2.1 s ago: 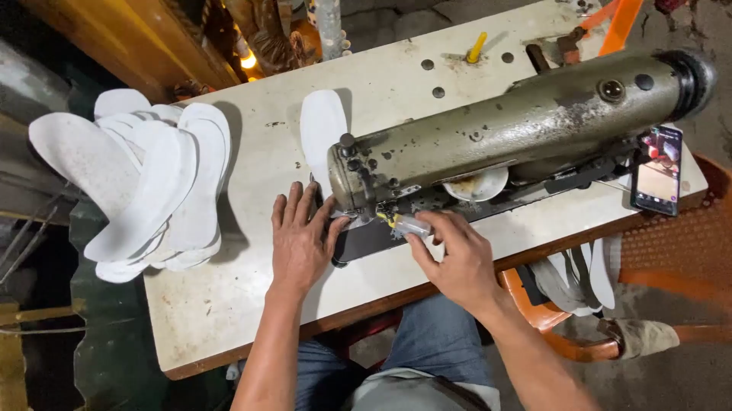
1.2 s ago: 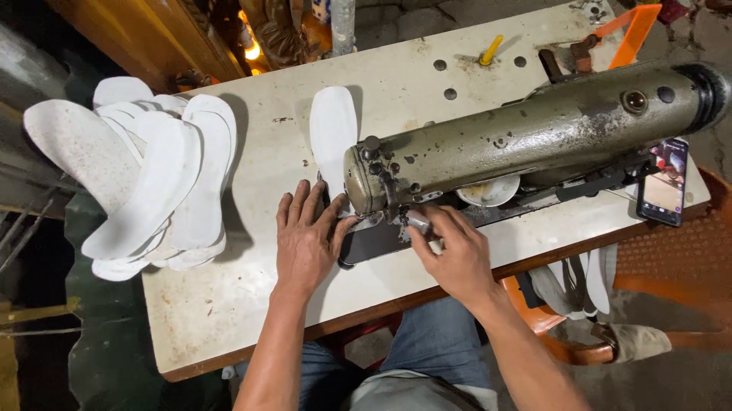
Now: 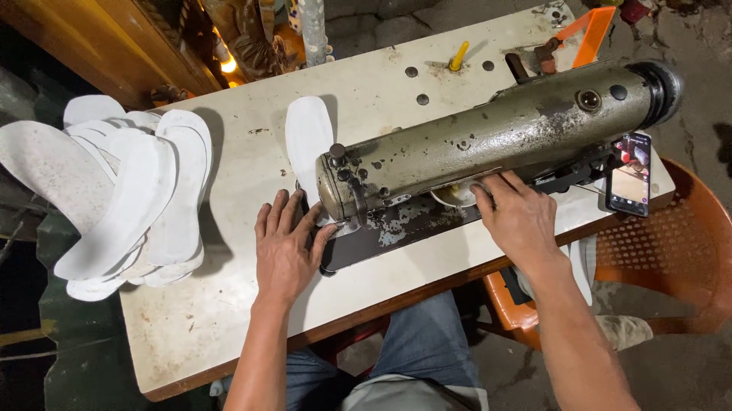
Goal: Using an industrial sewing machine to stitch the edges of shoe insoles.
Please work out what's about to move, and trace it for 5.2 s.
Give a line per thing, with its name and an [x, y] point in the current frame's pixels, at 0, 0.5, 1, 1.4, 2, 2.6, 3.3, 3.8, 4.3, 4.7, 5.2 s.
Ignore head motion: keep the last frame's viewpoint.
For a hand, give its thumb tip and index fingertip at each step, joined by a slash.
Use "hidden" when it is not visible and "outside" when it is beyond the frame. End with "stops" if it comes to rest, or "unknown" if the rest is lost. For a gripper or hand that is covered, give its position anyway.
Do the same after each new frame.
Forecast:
small clear applicator with yellow tip: [463, 192] [460, 194] [445, 205] [376, 230] [373, 228] [424, 214] [458, 186] stops
white shoe insole: [310, 158] [310, 159] [310, 159] [311, 159] [312, 159] [309, 156] [289, 124] [300, 117] [313, 110] [306, 122] [320, 125]
white shoe insole: hidden hidden hidden hidden hidden hidden hidden hidden hidden [584, 268] [589, 310]
left hand: [336, 227]/[321, 207] [336, 227]/[321, 206] [335, 226]/[321, 206] [335, 227]/[320, 206] [335, 227]/[320, 207] [335, 227]/[319, 208] [311, 235]/[297, 236] unknown
right hand: [476, 189]/[482, 190] [472, 192]/[481, 189] [444, 218]/[450, 201] [379, 239]/[382, 229] [377, 234]/[382, 229] [422, 224]/[428, 213] [552, 260]/[574, 248] [606, 342]/[619, 346] [591, 302]/[606, 284] [593, 292]/[597, 283] [595, 317]/[606, 315]

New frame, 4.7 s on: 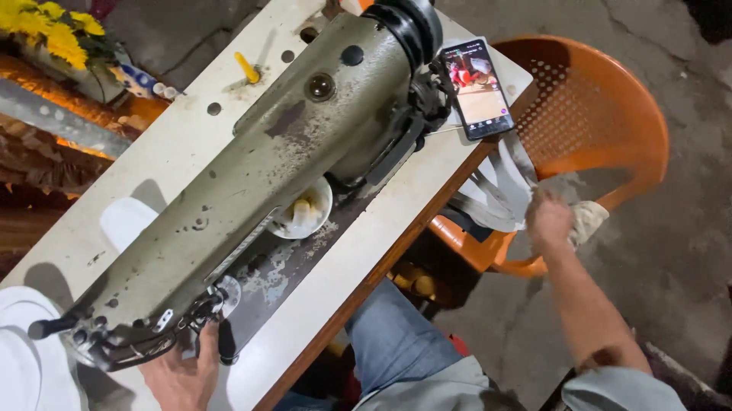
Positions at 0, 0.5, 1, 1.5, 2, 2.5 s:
white shoe insole: [518, 183] [478, 275] outside [251, 383] [255, 380] [245, 386]
left hand: [213, 323]/[173, 316] [191, 336]/[182, 336] outside/[253, 388] [234, 388]/[240, 359] [237, 381]/[241, 358] [247, 403]/[225, 369]
right hand: [536, 202]/[536, 191] [484, 281]/[495, 272] outside [480, 82]/[495, 33] [493, 42]/[483, 29] [493, 49]/[479, 36]

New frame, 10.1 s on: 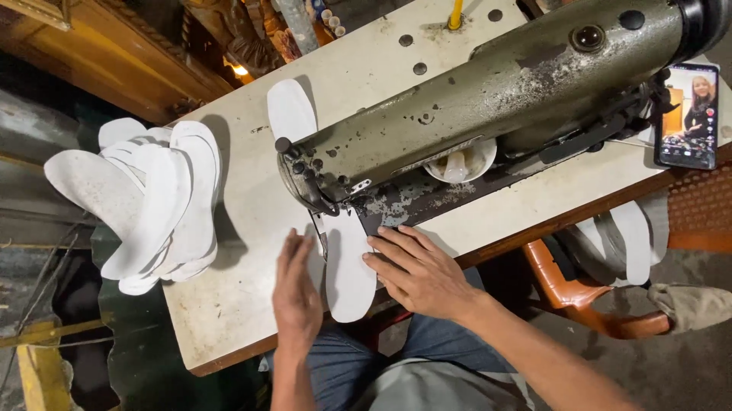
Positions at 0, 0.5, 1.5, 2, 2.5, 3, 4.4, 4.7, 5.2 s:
white shoe insole: [293, 120] [290, 119] [131, 210] stops
white shoe insole: [348, 260] [345, 255] [342, 252] [342, 250] [346, 242] [344, 238] [336, 215] [333, 212] [325, 204]
left hand: [308, 271]/[310, 239] [295, 204]/[301, 188] [347, 309]/[331, 269] [357, 305]/[336, 268] [357, 294]/[335, 260] [357, 285]/[335, 251] [353, 259]/[318, 220] [348, 258]/[314, 208] [348, 249]/[319, 196]
right hand: [381, 275]/[365, 256] [378, 279]/[359, 255] [362, 278]/[355, 244] [362, 273]/[357, 242] [367, 270]/[366, 242] [368, 269]/[365, 240] [361, 253]/[363, 221] [360, 246]/[361, 221] [358, 246]/[358, 221]

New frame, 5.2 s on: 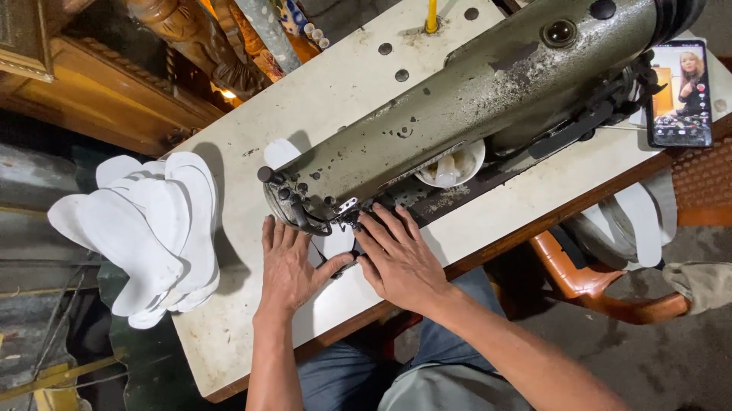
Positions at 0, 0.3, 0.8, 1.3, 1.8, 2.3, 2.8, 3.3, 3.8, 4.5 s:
white shoe insole: [323, 219] [316, 213] [300, 198] [289, 211] [279, 239] [307, 261] [337, 278] [350, 275] [349, 266] [347, 257]
left hand: [350, 261]/[317, 211] [350, 256]/[315, 209] [353, 247]/[310, 198] [337, 248]/[311, 220] [335, 263]/[304, 236] [353, 297]/[330, 265] [375, 337]/[352, 302] [384, 330]/[372, 305] [391, 313]/[375, 290] [383, 302]/[364, 277]
right hand: [358, 259]/[356, 234] [360, 260]/[354, 235] [360, 259]/[350, 235] [360, 259]/[350, 235] [361, 259]/[351, 233] [361, 259]/[352, 230] [370, 257]/[353, 231] [373, 254]/[353, 232] stops

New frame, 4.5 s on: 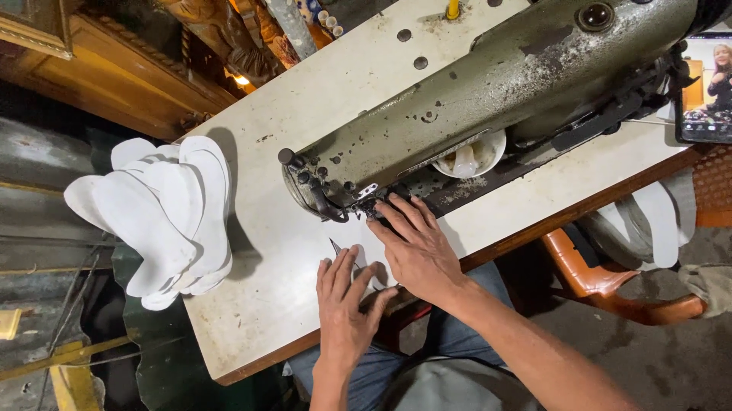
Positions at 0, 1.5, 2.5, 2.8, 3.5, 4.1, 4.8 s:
white shoe insole: [360, 245] [353, 225] [345, 209] [342, 203] [336, 192] [332, 181] [327, 176]
left hand: [395, 291]/[377, 266] [379, 273]/[334, 217] [365, 259]/[332, 202] [362, 257]/[334, 207] [357, 249]/[331, 203] [353, 244]/[328, 203] [351, 237]/[325, 198]
right hand: [386, 242]/[369, 221] [376, 245]/[372, 224] [371, 250]/[371, 226] stops

